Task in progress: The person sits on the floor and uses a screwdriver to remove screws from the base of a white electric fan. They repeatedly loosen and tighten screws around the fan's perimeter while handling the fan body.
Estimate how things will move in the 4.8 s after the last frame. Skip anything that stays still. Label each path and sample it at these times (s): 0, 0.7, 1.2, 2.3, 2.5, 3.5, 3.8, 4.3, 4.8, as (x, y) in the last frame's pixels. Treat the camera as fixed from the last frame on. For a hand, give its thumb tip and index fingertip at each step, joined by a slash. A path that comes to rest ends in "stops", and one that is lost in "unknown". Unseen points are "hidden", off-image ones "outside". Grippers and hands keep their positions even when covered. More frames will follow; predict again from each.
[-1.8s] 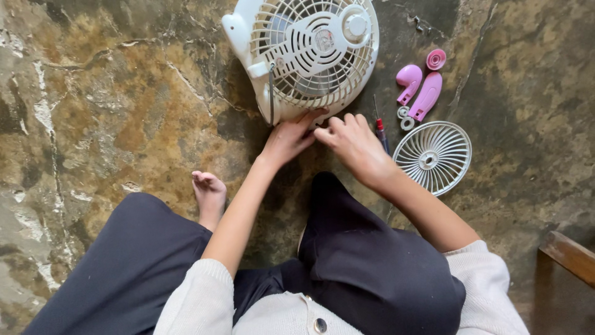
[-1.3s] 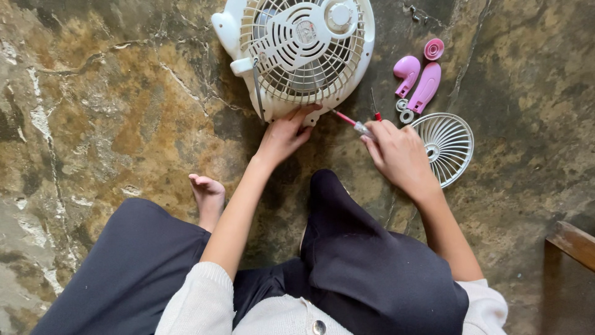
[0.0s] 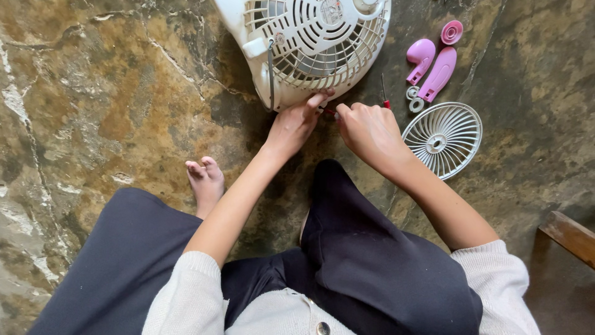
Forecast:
white electric fan: (311, 32) (304, 39) (290, 45) (304, 53) (305, 51) (299, 50) (295, 52) (303, 61) (313, 59)
clear-handled screwdriver with red shaft: (332, 113) (328, 114) (326, 115) (354, 130) (346, 134) hidden hidden (354, 132) (349, 137)
left hand: (313, 112)/(327, 89) (282, 127)/(307, 108) (294, 93)/(345, 45) (293, 98)/(338, 55) (294, 97)/(343, 55) (299, 94)/(348, 53) (301, 95)/(346, 53) (298, 99)/(346, 60) (310, 99)/(354, 57)
right hand: (342, 119)/(349, 119) (336, 118)/(344, 117) (335, 125)/(331, 118) (355, 137)/(358, 132) (347, 143)/(346, 134) (336, 139)/(330, 126) (332, 141)/(331, 136) (355, 147)/(355, 134) (355, 141)/(348, 134)

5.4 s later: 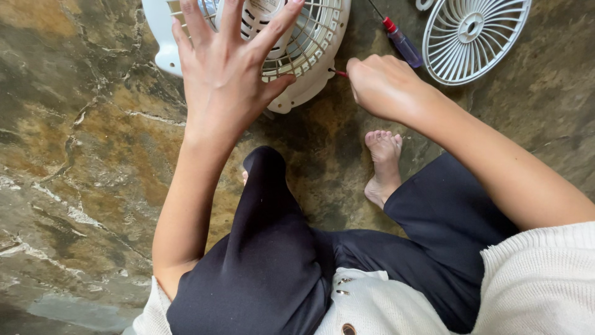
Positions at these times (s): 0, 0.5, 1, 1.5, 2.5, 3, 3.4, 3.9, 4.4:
white electric fan: (251, 30) (238, 31) (238, 39) (264, 36) (270, 23) (263, 26) (266, 28) (269, 30) (260, 17)
clear-handled screwdriver with red shaft: (347, 74) (335, 67) (350, 57) (369, 45) (379, 42) stops
purple-handled screwdriver with red collar: (393, 31) (393, 31) (393, 31) (393, 31) (387, 85) (355, 76) hidden hidden hidden
left hand: (287, 73)/outside (288, 74)/outside (284, 75)/(281, 7) (284, 75)/(288, 3) (282, 67)/outside (282, 61)/outside unknown
right hand: (361, 83)/(364, 79) (343, 69)/(346, 70) (352, 84)/(357, 90) (379, 57)/(382, 49) (391, 92)/(397, 76) (367, 88)/(365, 75) (347, 84)/(347, 77) (346, 78)/(344, 65) (342, 81)/(337, 56)

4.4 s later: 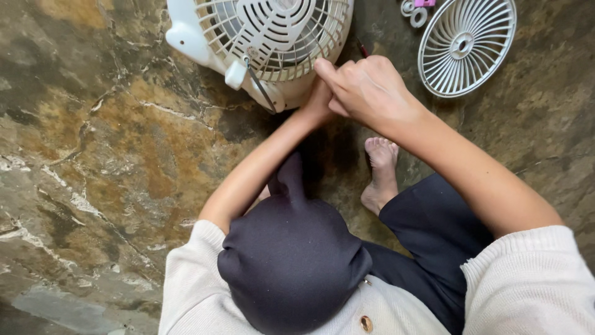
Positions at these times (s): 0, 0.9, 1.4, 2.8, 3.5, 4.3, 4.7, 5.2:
white electric fan: (266, 30) (264, 13) (264, 7) (266, 8) (262, 15) (263, 20) (264, 12) (267, 11)
purple-handled screwdriver with red collar: hidden (360, 86) (354, 98) (356, 97) (345, 95) (351, 111) (354, 119) (358, 115)
left hand: (358, 93)/(353, 80) (359, 97)/(359, 84) (351, 71)/(345, 47) (354, 87)/(360, 60) (348, 97)/(348, 76) (350, 102)/(354, 87) (342, 84)/(342, 65) (349, 111)/(351, 97)
right hand: (334, 87)/(331, 64) (357, 78)/(368, 95) (369, 89)/(359, 87) (353, 88)/(355, 88) (327, 107)/(325, 104) (332, 123)/(332, 126) (346, 101)/(354, 92) (337, 89)/(334, 102)

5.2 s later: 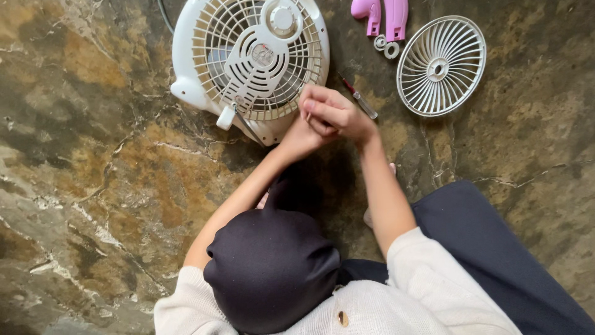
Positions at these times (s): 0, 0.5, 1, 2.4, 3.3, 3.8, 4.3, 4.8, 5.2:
purple-handled screwdriver with red collar: (326, 127) (327, 122) hidden (314, 121) (307, 116) (304, 113) (305, 112) (305, 111) (312, 102)
left hand: (333, 132)/(333, 120) (324, 117)/(327, 102) (321, 125)/(327, 104) (318, 126)/(309, 113) (268, 105)/(284, 84) (265, 103)/(280, 84) (261, 102)/(281, 83) stops
right hand: (308, 109)/(308, 121) (304, 110)/(318, 104) (301, 124)/(298, 122) (311, 108)/(326, 103) (318, 127)/(309, 116) (314, 128)/(298, 113) (301, 129)/(303, 112) (314, 133)/(297, 119) (317, 126)/(311, 121)

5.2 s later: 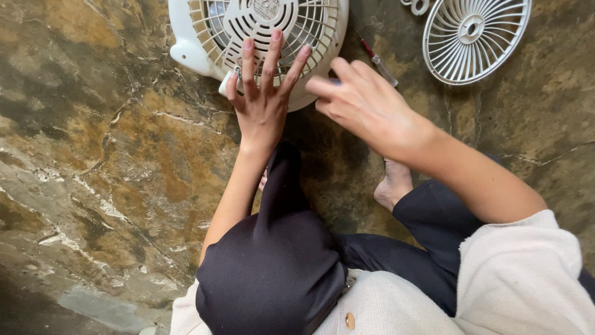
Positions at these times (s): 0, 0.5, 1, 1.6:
purple-handled screwdriver with red collar: (333, 82) (338, 86) (384, 47) (348, 92)
left hand: (263, 73)/(299, 54) (262, 77)/(295, 58) (260, 84)/(299, 61) (255, 95)/(295, 59)
right hand: (337, 112)/(330, 104) (374, 109)/(351, 92) (392, 54)/(410, 31) (359, 93)/(372, 86)

